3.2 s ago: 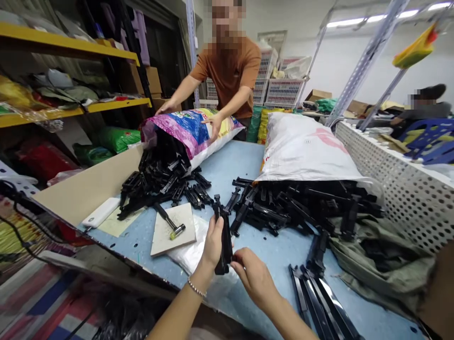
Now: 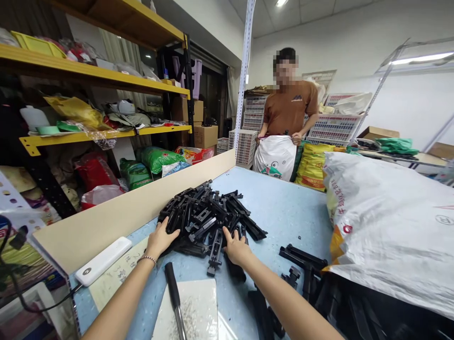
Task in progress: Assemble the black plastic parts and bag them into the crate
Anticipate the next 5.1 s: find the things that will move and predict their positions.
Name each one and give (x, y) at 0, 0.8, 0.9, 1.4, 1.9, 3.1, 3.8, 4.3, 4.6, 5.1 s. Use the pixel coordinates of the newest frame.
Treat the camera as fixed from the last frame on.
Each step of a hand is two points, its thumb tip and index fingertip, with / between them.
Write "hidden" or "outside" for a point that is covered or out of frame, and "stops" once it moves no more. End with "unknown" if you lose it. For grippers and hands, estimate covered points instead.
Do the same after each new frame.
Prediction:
pile of black plastic parts: (206, 218) (234, 198) (232, 199) (228, 199) (218, 202) stops
handful of black plastic parts: hidden (264, 221) (264, 221) (276, 227) hidden outside hidden hidden hidden hidden
black plastic bipod part: hidden hidden hidden hidden hidden (277, 223) (277, 223) (270, 211) (296, 235) hidden
left hand: (177, 230)/(168, 218) (230, 223)/(219, 206) (233, 248)/(227, 222) (239, 224)/(238, 215) (255, 229)/(252, 223) outside/(334, 312) (343, 321)/(331, 290) (280, 227)/(276, 221) (288, 234)/(287, 232) unknown
right hand: (226, 251)/(225, 227) (259, 217)/(266, 206) (260, 220)/(265, 209) (269, 240)/(271, 227) unknown

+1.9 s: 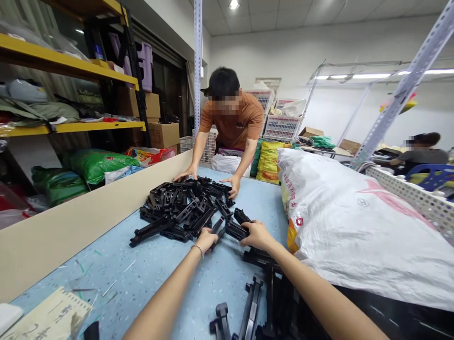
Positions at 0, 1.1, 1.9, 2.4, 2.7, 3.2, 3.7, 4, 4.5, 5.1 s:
black plastic bipod part: hidden (236, 234) (236, 234) (231, 215) (256, 244) hidden hidden hidden hidden hidden
left hand: (217, 239)/(214, 232) outside/(297, 338) (305, 332)/(291, 295) (243, 230)/(239, 223) (250, 241)/(249, 237) unknown

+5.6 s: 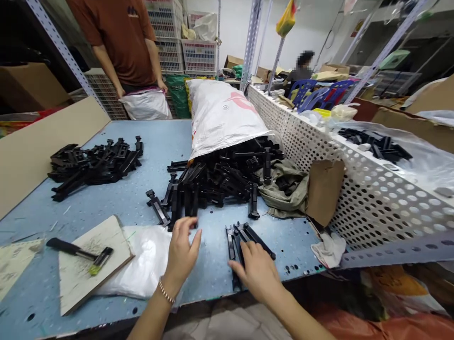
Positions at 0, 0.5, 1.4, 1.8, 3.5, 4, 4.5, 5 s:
bunch of black plastic bipods: (236, 253) (228, 251) (190, 258) (175, 264) hidden hidden (178, 254) (179, 243)
clear plastic bag: hidden (175, 265) (161, 270) (159, 282) hidden hidden (156, 260) (164, 270)
left hand: (200, 232)/(199, 223) (177, 279)/(178, 277) (159, 265)/(167, 267) (159, 266)/(163, 274) unknown
right hand: (237, 259)/(239, 241) (236, 269)/(236, 249) (199, 271)/(185, 268) (183, 280)/(171, 276) unknown

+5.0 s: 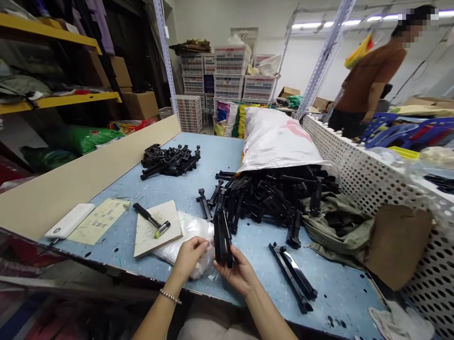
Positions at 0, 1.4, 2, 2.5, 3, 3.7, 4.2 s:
bunch of black plastic bipods: (222, 236) (250, 263) (244, 257) (210, 305) hidden hidden hidden
clear plastic bag: (206, 253) (235, 240) (243, 247) (216, 306) hidden hidden hidden
clear plastic bag: hidden hidden hidden (214, 256) (218, 257) (225, 262) (236, 263)
left hand: (211, 244)/(208, 246) (227, 260)/(238, 241) (240, 281)/(250, 260) (197, 295)/(197, 300) unknown
right hand: (230, 247)/(222, 245) (257, 264)/(241, 272) (251, 277)/(242, 267) (241, 265)/(235, 253) (227, 247)/(227, 248) (231, 249)/(234, 259) (244, 249)/(247, 261)

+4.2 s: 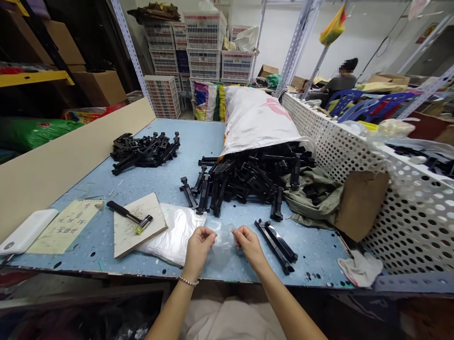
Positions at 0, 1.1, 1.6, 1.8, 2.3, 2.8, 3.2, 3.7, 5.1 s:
black plastic bipod part: (276, 245) (256, 248) hidden hidden hidden hidden hidden hidden hidden
clear plastic bag: (223, 245) (254, 243) hidden hidden hidden hidden hidden hidden hidden
black plastic bipod part: (277, 203) (277, 203) (277, 200) (283, 207) (232, 243) (242, 245) (233, 232) (250, 236) (250, 236)
black plastic bipod part: hidden hidden hidden hidden hidden hidden hidden (265, 197) (262, 239)
left hand: (217, 237)/(217, 239) (251, 280)/(270, 258) unknown
right hand: (231, 230)/(235, 241) (261, 253)/(260, 246) (271, 209)/(277, 200) (284, 213)/(286, 204) (244, 281)/(240, 252) (249, 225)/(247, 228) (244, 244)/(242, 246) (261, 213)/(264, 198) (267, 201)/(263, 194)

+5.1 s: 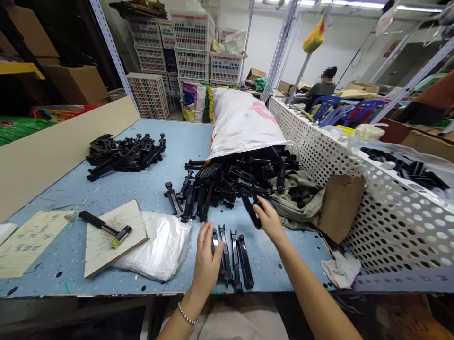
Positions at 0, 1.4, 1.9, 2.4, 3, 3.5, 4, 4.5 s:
black plastic bipod part: (252, 208) (255, 269) stops
black plastic bipod part: hidden (248, 184) (223, 258) (204, 252) (212, 275) (212, 275) (212, 275) hidden
black plastic bipod part: hidden hidden hidden hidden (238, 183) (220, 226) (212, 226) (216, 229)
left hand: (223, 242)/(215, 222) (222, 239)/(215, 223) (220, 234)/(216, 213) (197, 239)/(200, 230) (212, 224)/(205, 209) (223, 227)/(222, 206) (212, 222)/(206, 208) (222, 239)/(208, 212)
right hand: (254, 205)/(250, 198) (252, 190)/(250, 182) (228, 222)/(221, 214) (216, 262)/(215, 265) (246, 191)/(244, 184) (233, 245)/(229, 237) (231, 245)/(228, 237) (227, 217)/(224, 217)

